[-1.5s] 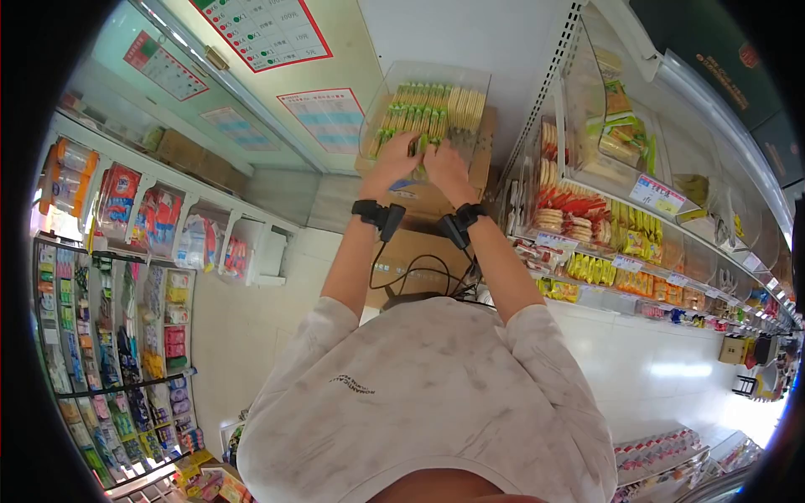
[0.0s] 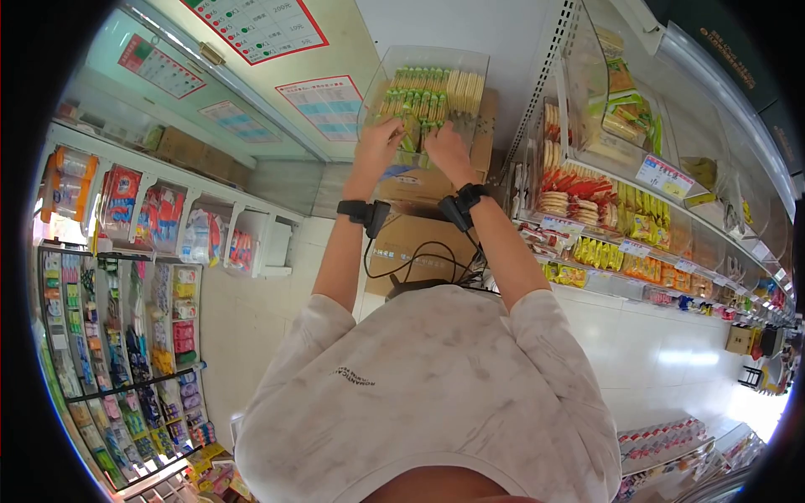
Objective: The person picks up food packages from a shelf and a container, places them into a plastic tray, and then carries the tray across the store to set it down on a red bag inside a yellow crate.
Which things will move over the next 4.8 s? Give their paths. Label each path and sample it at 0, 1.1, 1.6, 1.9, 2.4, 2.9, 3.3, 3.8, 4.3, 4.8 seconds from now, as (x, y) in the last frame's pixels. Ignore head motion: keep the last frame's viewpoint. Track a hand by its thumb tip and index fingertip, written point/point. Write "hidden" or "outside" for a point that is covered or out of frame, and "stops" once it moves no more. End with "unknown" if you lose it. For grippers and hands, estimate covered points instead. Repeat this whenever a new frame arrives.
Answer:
green snack packet: (629, 113) (629, 113) (629, 113) (629, 113) (629, 113) (629, 113) (634, 112) (650, 102) (668, 147) (668, 147)
stack of cream snack packets: hidden hidden hidden hidden hidden hidden hidden (615, 100) (612, 95) (635, 94)
left hand: (403, 135)/(400, 126) (417, 149)/(417, 145) (426, 145)/(431, 130) (433, 142)/(439, 119) (437, 145)/(441, 122) stops
right hand: (432, 131)/(444, 131) (430, 139)/(444, 135) (432, 139)/(443, 138) (431, 153)/(439, 152) (433, 163)/(418, 142) (639, 98)/(657, 79) (659, 111)/(656, 97) (645, 116)/(647, 87) (610, 119)/(629, 102) (637, 101)/(653, 83)

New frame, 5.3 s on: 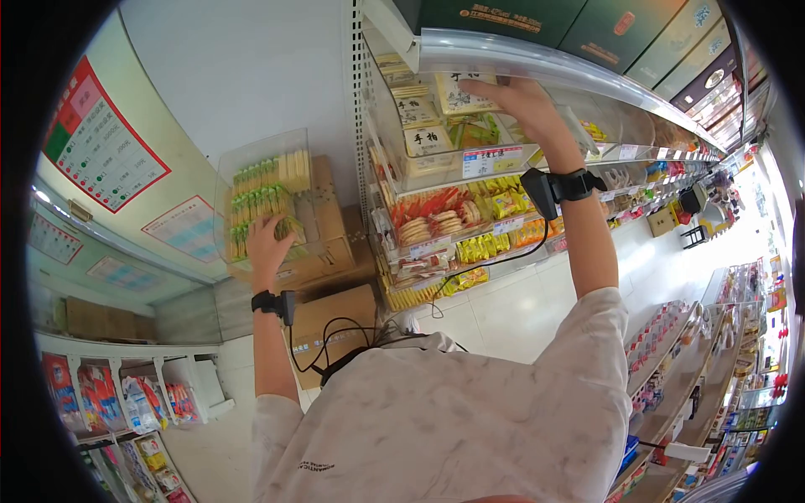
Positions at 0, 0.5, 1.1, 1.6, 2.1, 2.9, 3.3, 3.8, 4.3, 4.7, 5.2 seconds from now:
stack of cream snack packets: (463, 92) (427, 132) (457, 90) (426, 126) (433, 122) (276, 197) (282, 196) (290, 205) (290, 204) (303, 211) (304, 208)
left hand: (289, 233)/(283, 216) (291, 235)/(283, 216) (291, 234)/(283, 217) (292, 233)/(283, 216) (290, 234)/(282, 217) (293, 234)/(282, 216) (293, 233)/(283, 216) (293, 235)/(279, 218) (296, 226)/(277, 200) (295, 214)/(289, 203) (300, 221)/(293, 191)
right hand: (464, 84)/(470, 58) (433, 131)/(441, 108) (459, 82)/(466, 58) (423, 145)/(439, 129) (429, 130)/(440, 96) (277, 212)/(282, 164) (279, 206)/(281, 176) (282, 206)/(292, 178) (296, 222)/(295, 208) (371, 248)/(367, 245) (405, 268)/(399, 265)

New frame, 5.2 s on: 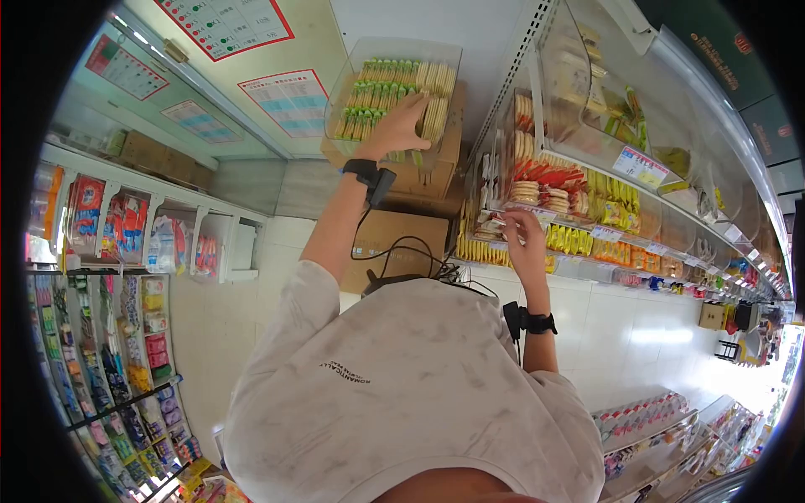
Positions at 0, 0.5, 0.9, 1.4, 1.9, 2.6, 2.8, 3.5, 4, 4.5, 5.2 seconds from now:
stack of cream snack packets: hidden hidden hidden hidden (600, 93) (593, 94) (594, 105) (612, 105) (462, 108) (438, 100) (436, 125)
left hand: (424, 129)/(430, 99) (433, 137)/(440, 96) (433, 127)/(440, 93) (431, 132)/(440, 107) (432, 133)/(434, 119) (432, 130)/(437, 109) (434, 129)/(441, 102) (434, 131)/(438, 114) (435, 129)/(442, 105) (435, 129)/(432, 95) (428, 127)/(432, 97)
right hand: (510, 222)/(506, 217) (502, 216)/(497, 212) (498, 218)/(494, 214) (489, 222)/(482, 212) (615, 83)/(613, 76) (606, 86)/(612, 85) (586, 98)/(599, 82) (614, 114)/(634, 100) (457, 100)/(473, 89) (433, 96)/(445, 82) (440, 126)/(442, 116)

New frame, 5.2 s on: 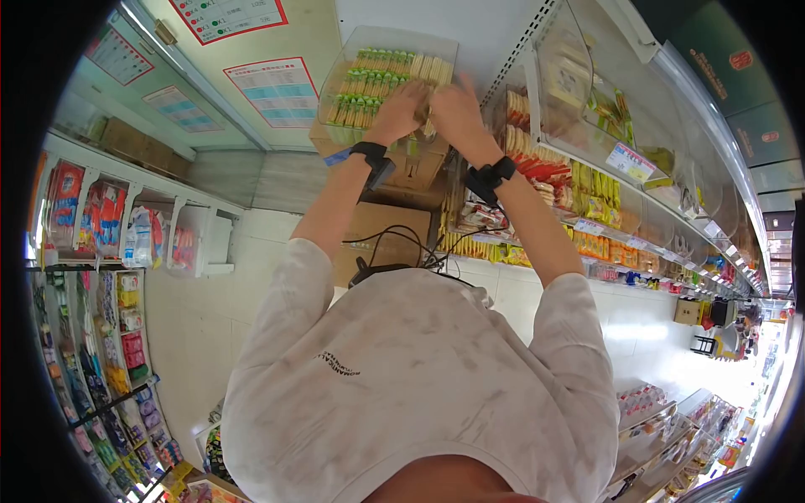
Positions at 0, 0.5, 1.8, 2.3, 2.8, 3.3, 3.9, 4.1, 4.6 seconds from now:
stack of cream snack packets: (431, 116) (431, 117) (429, 115) (431, 108) (428, 108) (425, 108) (421, 101) stops
left hand: (421, 118)/(427, 88) (421, 123)/(428, 85) (419, 125)/(427, 87) (421, 118)/(425, 86) (426, 116)/(422, 88) (424, 118)/(424, 85) (407, 125)/(407, 102) stops
right hand: (436, 117)/(438, 106) (437, 100)/(433, 92) (431, 119)/(427, 87) (439, 101)/(435, 83) (435, 102)/(437, 99) (428, 119)/(439, 121) (426, 124)/(434, 126) (431, 121)/(437, 126) (426, 111)/(441, 98)

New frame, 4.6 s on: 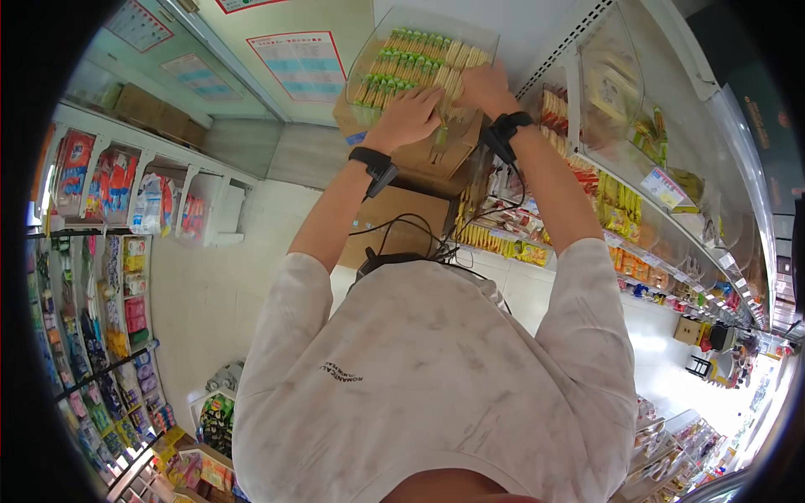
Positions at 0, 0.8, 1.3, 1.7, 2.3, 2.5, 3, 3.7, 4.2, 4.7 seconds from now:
stack of cream snack packets: (452, 87) hidden hidden hidden hidden hidden (452, 106) stops
right hand: (459, 102)/(476, 90) (438, 116)/(444, 110) (433, 120)/(440, 117) (430, 109)/(437, 112) (436, 99)/(433, 106) (441, 103)/(442, 110) (495, 164)/(461, 143) (677, 125)/(673, 103) (629, 96)/(635, 49) (633, 88)/(635, 75)

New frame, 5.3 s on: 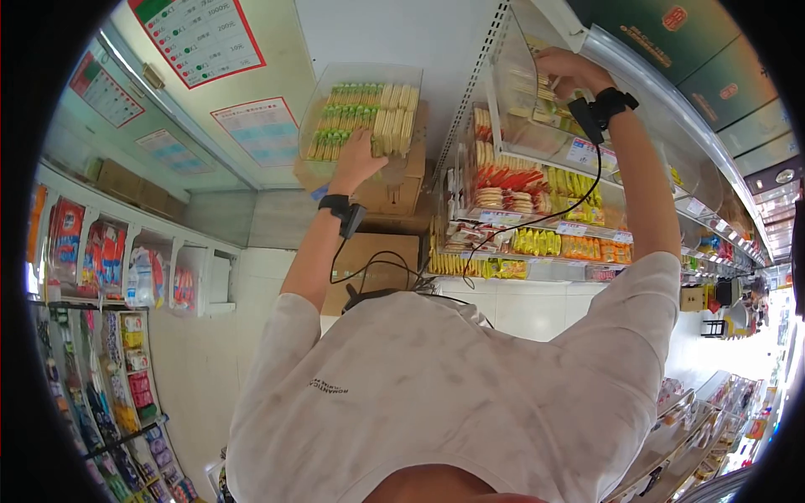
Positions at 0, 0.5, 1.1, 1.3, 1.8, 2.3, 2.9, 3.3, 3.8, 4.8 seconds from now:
stack of cream snack packets: (543, 75) (543, 79) (534, 94) (542, 101) (544, 99) (550, 81) (552, 112) (550, 114) (570, 93) (549, 113)
right hand: (523, 69)/(534, 71) (532, 62)/(534, 67) (537, 63)/(541, 81) (538, 70)/(542, 82) (547, 94)/(552, 84) (548, 72)/(558, 61) (557, 125)/(571, 130) (553, 111)/(556, 102) (581, 97)/(579, 82) (554, 127)/(568, 113)

